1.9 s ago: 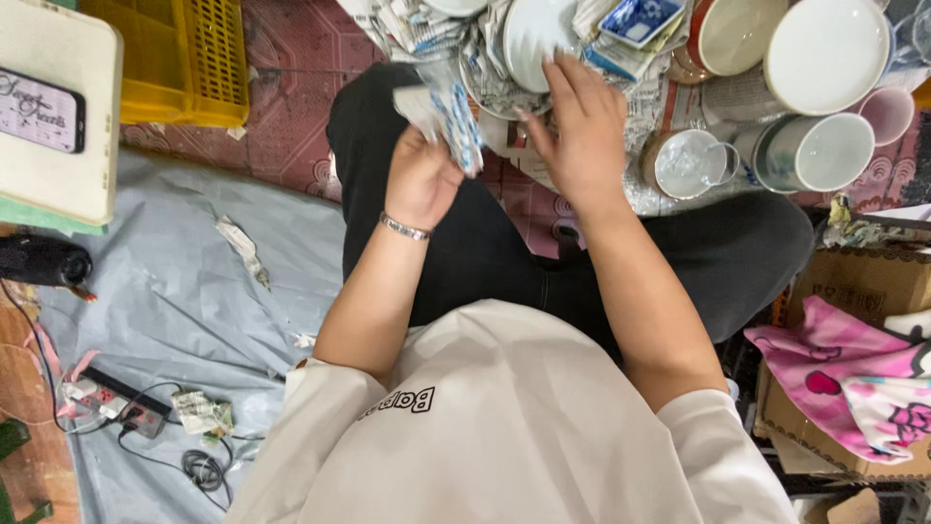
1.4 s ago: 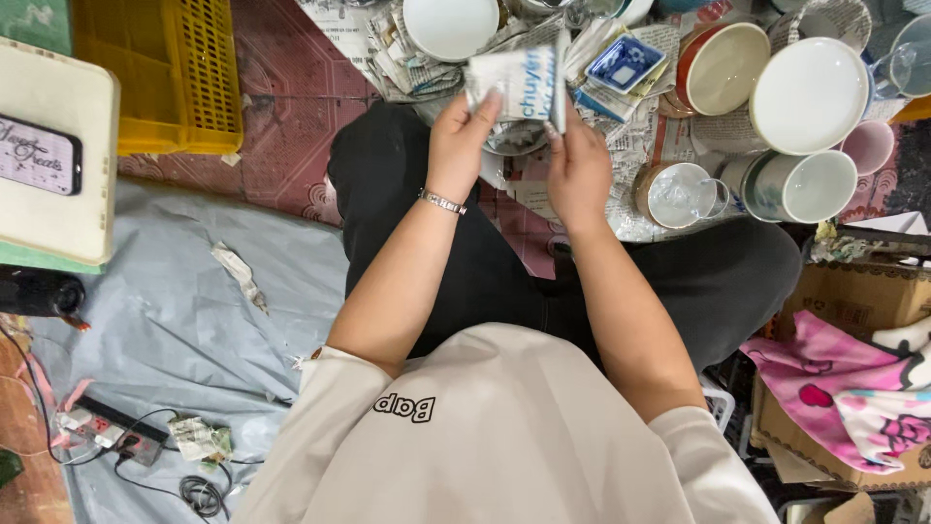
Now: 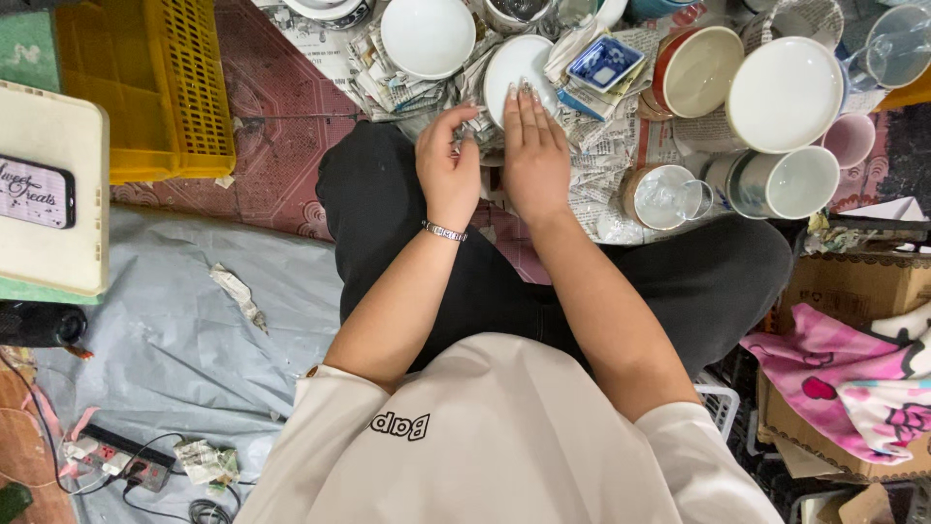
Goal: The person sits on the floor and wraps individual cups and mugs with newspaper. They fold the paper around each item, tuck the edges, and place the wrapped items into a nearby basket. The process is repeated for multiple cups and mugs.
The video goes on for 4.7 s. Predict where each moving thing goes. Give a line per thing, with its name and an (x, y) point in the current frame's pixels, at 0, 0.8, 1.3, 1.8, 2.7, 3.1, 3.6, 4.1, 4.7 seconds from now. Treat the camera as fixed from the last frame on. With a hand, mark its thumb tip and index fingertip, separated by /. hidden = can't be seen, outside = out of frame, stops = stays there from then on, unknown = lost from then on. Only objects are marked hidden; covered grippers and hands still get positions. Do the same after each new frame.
newspaper sheet with light blue stripe: hidden hidden outside outside outside (559, 337) (597, 344) (588, 338) (588, 337)
left hand: (467, 133)/(472, 111) (466, 129)/(467, 112) (477, 110)/(481, 98) (461, 95)/(463, 78) (428, 110)/(434, 99) (465, 319)/(560, 278) (560, 390)/(592, 306) (549, 374)/(574, 297) (539, 360)/(573, 305)
right hand: (519, 136)/(518, 94) (635, 61)/(631, 16) outside outside outside (620, 356)/(600, 331) (644, 411)/(624, 347) (634, 382)/(650, 348) (654, 373)/(686, 338)

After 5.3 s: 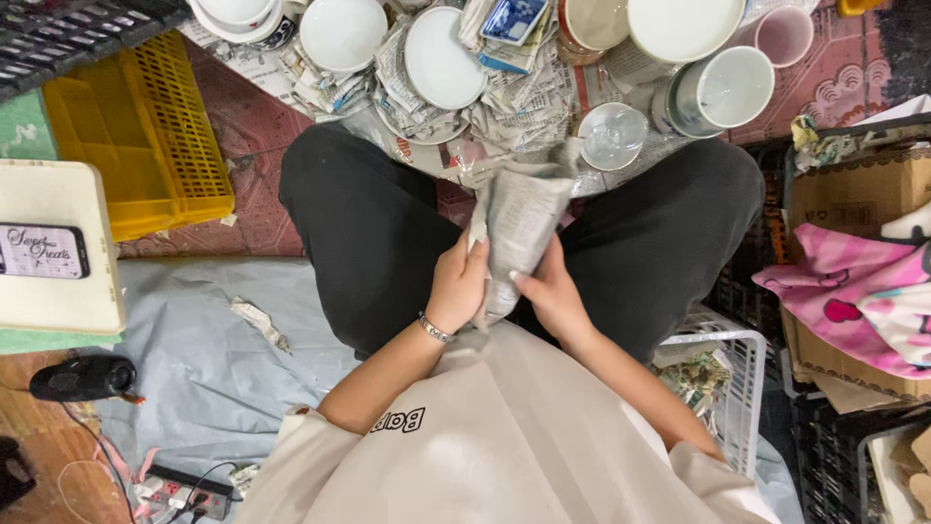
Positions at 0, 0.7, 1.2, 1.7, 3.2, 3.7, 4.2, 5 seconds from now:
newspaper sheet with light blue stripe: (516, 233) (516, 218) (465, 217) (447, 268) (416, 261) (419, 261) (424, 255) (421, 231)
tall clear glass: hidden (542, 236) (538, 261) (546, 269) hidden hidden hidden hidden
left hand: (483, 240)/(487, 223) (456, 256)/(461, 258) (430, 303)/(420, 319) (432, 281)/(408, 239) unknown
right hand: (518, 274)/(536, 220) (563, 261)/(538, 232) (564, 260)/(536, 229) (571, 269)/(540, 226) (506, 248)/(488, 252) (503, 247)/(486, 253) (506, 222)/(501, 228) (498, 236)/(491, 205)

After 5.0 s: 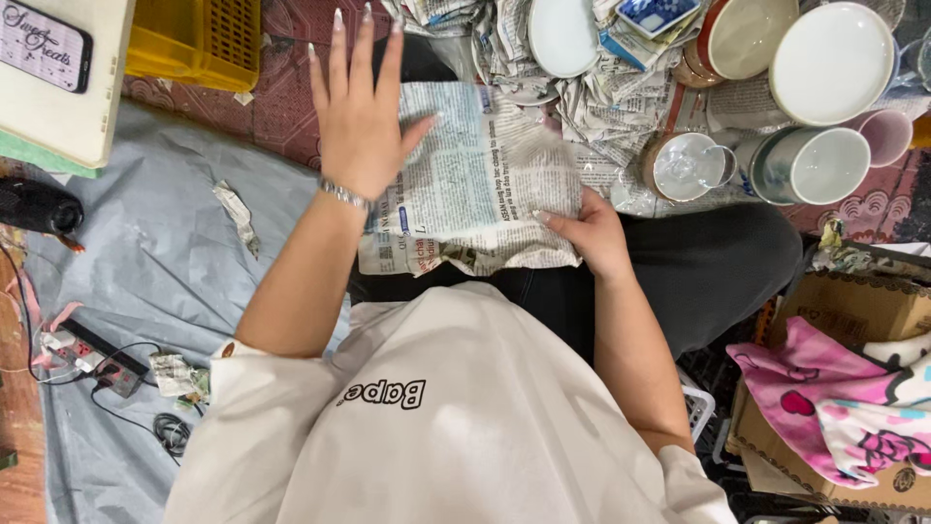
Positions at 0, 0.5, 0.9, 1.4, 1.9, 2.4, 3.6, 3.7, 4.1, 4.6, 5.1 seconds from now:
newspaper sheet with light blue stripe: (468, 182) (471, 169) (415, 163) (405, 183) (392, 173) (391, 171) (406, 199) (405, 200) (401, 205) (406, 197) (401, 181)
left hand: (436, 122)/(394, 44) (490, 239)/(480, 174) (463, 223)/(464, 167) (456, 235)/(446, 169) (351, 146)/(336, 91) (403, 169)/(399, 119) (413, 167)/(403, 118) (413, 166)/(403, 117) (426, 214)/(424, 164) (410, 214)/(415, 183) (410, 225)/(403, 190)
right hand: (546, 217)/(549, 185) (584, 190)/(572, 187) (608, 175)/(568, 151) (416, 217)/(422, 138) (386, 247)/(369, 175) (413, 231)/(396, 204) (456, 265)/(439, 261) (457, 270)/(442, 263) (461, 290)/(454, 274) (446, 172)/(461, 182) (431, 138)/(453, 152)

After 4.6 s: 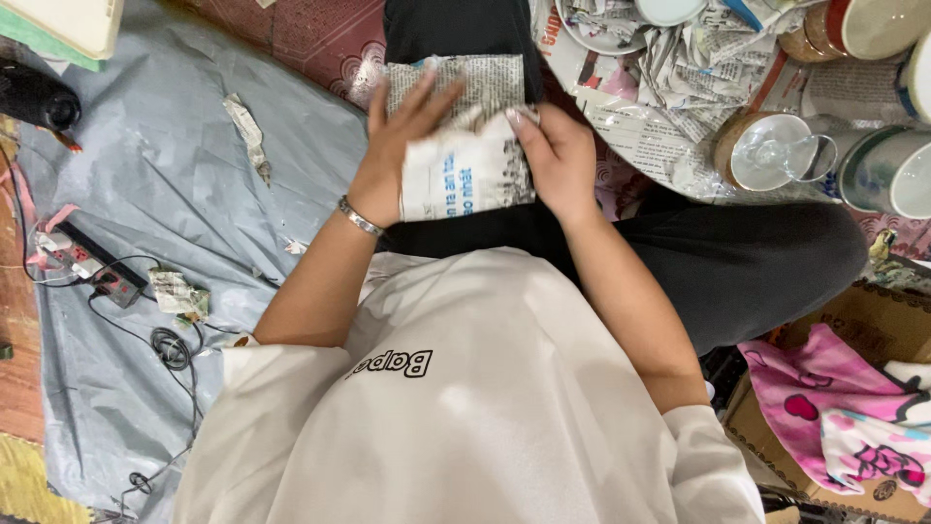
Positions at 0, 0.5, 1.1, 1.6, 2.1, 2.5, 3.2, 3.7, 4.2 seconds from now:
newspaper sheet with light blue stripe: (463, 143) (458, 123) (465, 115) (475, 147) (487, 154) (485, 164) (553, 203) (589, 171) (593, 197)
left hand: (464, 164)/(476, 129) (469, 176)/(470, 134) (491, 188)/(490, 93) (435, 206)/(459, 185) (460, 152)/(452, 144) (466, 144)/(440, 81) (533, 204)/(560, 135) (587, 188)/(589, 177) (573, 170)/(590, 169)
right hand: (515, 120)/(528, 134) (504, 76)/(523, 97) (512, 152)/(506, 168) (548, 173)/(560, 129) (521, 169)/(525, 161) (519, 194)/(521, 183) (594, 213)/(591, 197) (599, 190)/(595, 183) (631, 212)/(616, 188)

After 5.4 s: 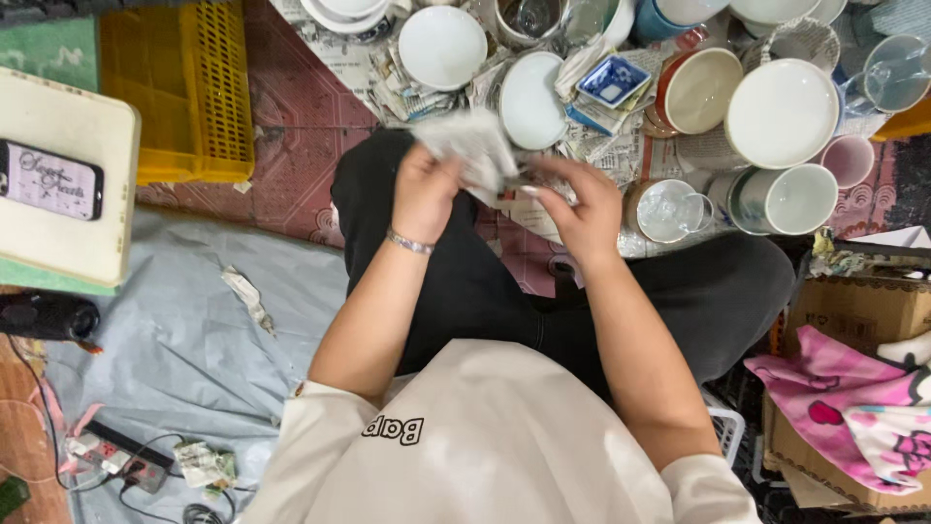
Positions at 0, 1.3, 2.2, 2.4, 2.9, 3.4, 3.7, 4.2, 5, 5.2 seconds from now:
white saucer: (532, 100) (530, 100) (530, 131) stops
newspaper-wrapped tumbler: hidden hidden hidden hidden outside outside outside (553, 345) (569, 327) (574, 318)
left hand: (460, 165)/(466, 148) (484, 127)/(477, 104) (484, 118)/(480, 97) (500, 112)/(493, 108) (487, 85)/(481, 81) (484, 78)/(477, 74) (482, 93)/(476, 90) (551, 378)/(579, 284) (555, 339)/(553, 286) (554, 330)/(548, 276)
right hand: (532, 197)/(545, 166) (529, 149)/(527, 114) (704, 48)/outside outside outside outside outside (610, 391)/(591, 374) (570, 394)/(601, 377) (600, 379)/(622, 356)

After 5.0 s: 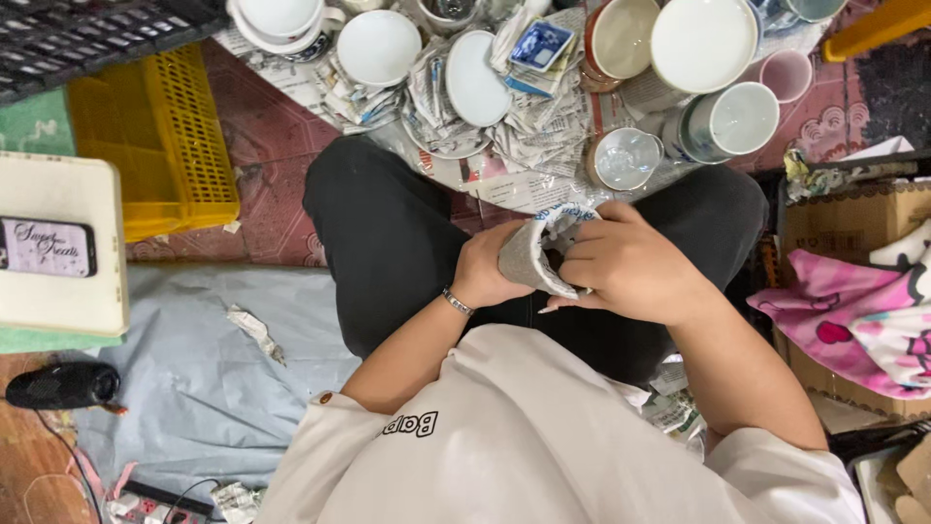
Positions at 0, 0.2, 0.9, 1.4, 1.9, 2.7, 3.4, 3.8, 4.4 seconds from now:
newspaper-wrapped tumbler: (545, 250) (548, 240) (549, 239) (585, 237) (574, 205) (587, 200) (577, 204) (559, 213) (565, 195)
left hand: (542, 277)/(529, 224) (540, 270)/(523, 216) (533, 254)/(515, 209) (542, 269)/(532, 219) (534, 257)/(511, 202) (534, 258)/(510, 199) (538, 278)/(528, 216) (510, 300)/(545, 259) (533, 267)/(522, 224)
right hand: (555, 311)/(581, 287) (578, 285)/(595, 257) (595, 222)/(592, 160) (642, 185)/(635, 187) (580, 257)/(612, 229) (584, 244)/(627, 211) (657, 236)/(671, 207) (552, 258)/(547, 220) (580, 222)/(577, 198)

